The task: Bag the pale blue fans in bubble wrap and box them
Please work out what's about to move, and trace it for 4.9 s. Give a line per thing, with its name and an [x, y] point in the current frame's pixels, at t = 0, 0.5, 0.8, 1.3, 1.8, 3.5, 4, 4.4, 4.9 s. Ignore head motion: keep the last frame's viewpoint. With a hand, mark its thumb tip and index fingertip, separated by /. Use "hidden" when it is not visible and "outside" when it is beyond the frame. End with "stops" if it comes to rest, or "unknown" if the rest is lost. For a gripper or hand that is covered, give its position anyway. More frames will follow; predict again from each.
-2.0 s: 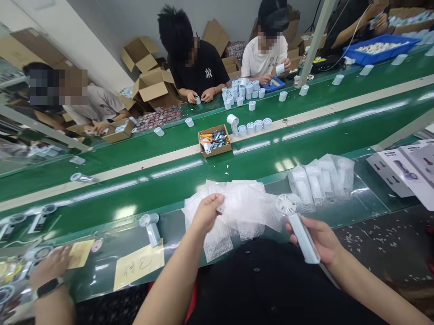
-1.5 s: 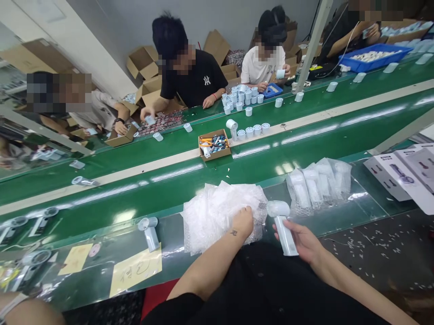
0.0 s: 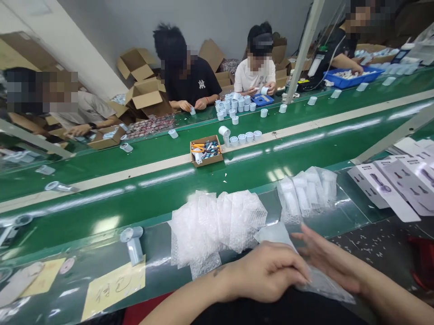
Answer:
pale blue handheld fan: [298, 262] [285, 203] [279, 203] stops
pale blue handheld fan: [133, 245] [120, 243] [139, 223] [296, 218] [286, 240] [332, 193] [333, 183] [328, 176] [322, 179]
bubble wrap bag: [298, 262] [285, 203] [279, 203] stops
bubble wrap bag: hidden hidden [246, 216] [252, 216] [251, 217] [329, 194] [333, 181] [327, 175] [322, 179]
left hand: [310, 284]/[316, 298] [135, 244]/[130, 247] [151, 227]/[155, 231] [250, 221]/[253, 225] [251, 221]/[250, 224] [265, 219]/[263, 226] [226, 220]/[226, 229] [212, 249]/[212, 233] [196, 244]/[188, 234]
right hand: [297, 232]/[291, 242] [275, 203]/[280, 187] [273, 200]/[277, 194] [293, 208]/[293, 211] [273, 228]/[271, 227] [324, 195]/[330, 189] [327, 184]/[325, 181] [321, 174]/[340, 177] [224, 230]/[227, 214]

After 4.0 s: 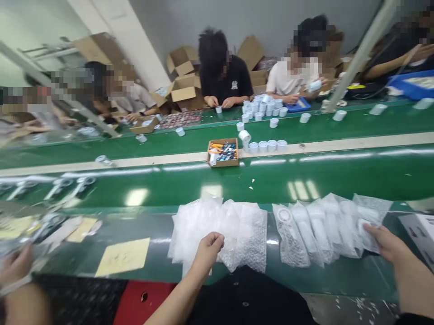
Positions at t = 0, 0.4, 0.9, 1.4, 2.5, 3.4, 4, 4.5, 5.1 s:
pale blue handheld fan: [370, 227] [364, 215] [358, 219] stops
pale blue handheld fan: hidden hidden hidden hidden hidden [147, 236] [147, 236] [142, 232] [265, 272]
bubble wrap bag: [370, 224] [363, 214] [358, 219] stops
bubble wrap bag: hidden hidden hidden hidden [216, 242] [213, 278] [235, 238] [225, 233] [234, 225]
left hand: [223, 236]/[222, 244] [205, 259]/[209, 242] [191, 247]/[186, 234] [173, 246]/[173, 238] [195, 271]/[194, 245] [200, 264]/[198, 269] [136, 246]/[142, 250] [149, 235]/[145, 245] [231, 257]/[239, 248]
right hand: [359, 224]/[357, 221] [354, 211]/[381, 220] [221, 242]/[229, 225] [220, 240]/[225, 227] [219, 231]/[221, 221] [224, 260]/[228, 231] [232, 212]/[237, 209] [235, 235]/[240, 233] [263, 256]/[263, 252]

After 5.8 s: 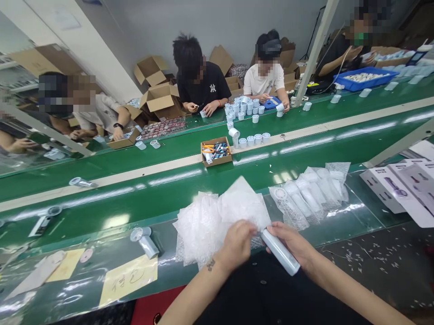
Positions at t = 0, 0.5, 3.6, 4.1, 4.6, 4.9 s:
pale blue handheld fan: [277, 247] [287, 246] hidden hidden hidden hidden
pale blue handheld fan: [145, 242] [145, 242] [165, 216] [236, 206] [290, 209] [310, 227]
bubble wrap bag: [245, 206] [287, 249] hidden hidden hidden hidden
left hand: [253, 235]/[259, 237] [274, 236]/[270, 240] [166, 218]/[171, 219] [248, 235]/[237, 232] [301, 233]/[293, 225] [267, 246]/[263, 235]
right hand: [267, 227]/[272, 229] [305, 243]/[316, 255] unknown

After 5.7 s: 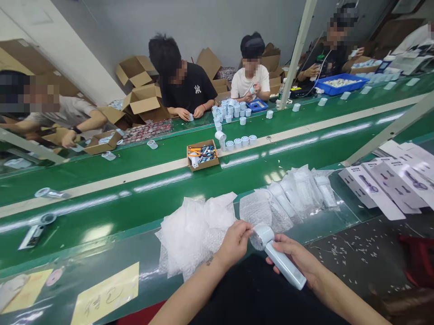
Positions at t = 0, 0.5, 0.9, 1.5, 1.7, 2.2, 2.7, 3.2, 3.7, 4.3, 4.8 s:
pale blue handheld fan: [278, 255] [276, 255] [272, 253] [259, 215] [257, 208] [260, 212] stops
bubble wrap bag: [256, 212] [256, 211] [273, 254] [259, 215] [257, 208] [260, 212] stops
bubble wrap bag: hidden hidden hidden hidden hidden hidden hidden [188, 237] [177, 230] [193, 229] [204, 207]
left hand: [249, 234]/[252, 237] [257, 247]/[265, 246] [269, 249]/[275, 254] [220, 207]/[221, 197] [218, 202]/[220, 205] [195, 216]/[197, 223] [194, 242]/[195, 230] [192, 203]/[191, 209] [171, 201]/[175, 211] [190, 202]/[189, 203] [189, 184]/[187, 189]
right hand: [272, 243]/[271, 240] [270, 239]/[276, 243] [293, 238]/[293, 248] unknown

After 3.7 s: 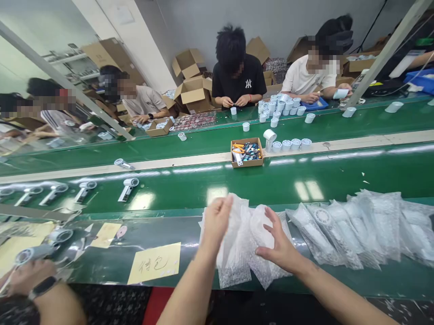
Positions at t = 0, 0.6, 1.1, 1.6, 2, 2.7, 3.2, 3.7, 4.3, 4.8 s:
bubble wrap bag: [234, 231] [235, 227] [262, 214] [292, 220] [323, 239] [310, 211] [391, 259] [319, 189] [361, 211] [342, 229]
left hand: [230, 199]/[230, 210] [233, 198]/[232, 200] [251, 186]/[244, 190] [291, 231]/[283, 234] [317, 239]/[308, 247] unknown
right hand: [256, 244]/[263, 212] [271, 249]/[267, 229] [274, 215]/[265, 207] [323, 225]/[322, 227] [314, 253]/[305, 251] [335, 243]/[327, 241] [353, 268]/[340, 267] [320, 301]/[308, 303] [336, 233]/[325, 239] outside

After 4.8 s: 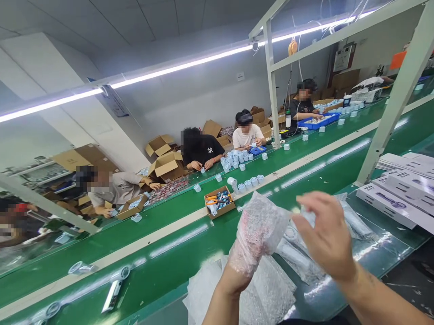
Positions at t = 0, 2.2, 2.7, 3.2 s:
bubble wrap bag: [258, 232] hidden hidden [244, 261]

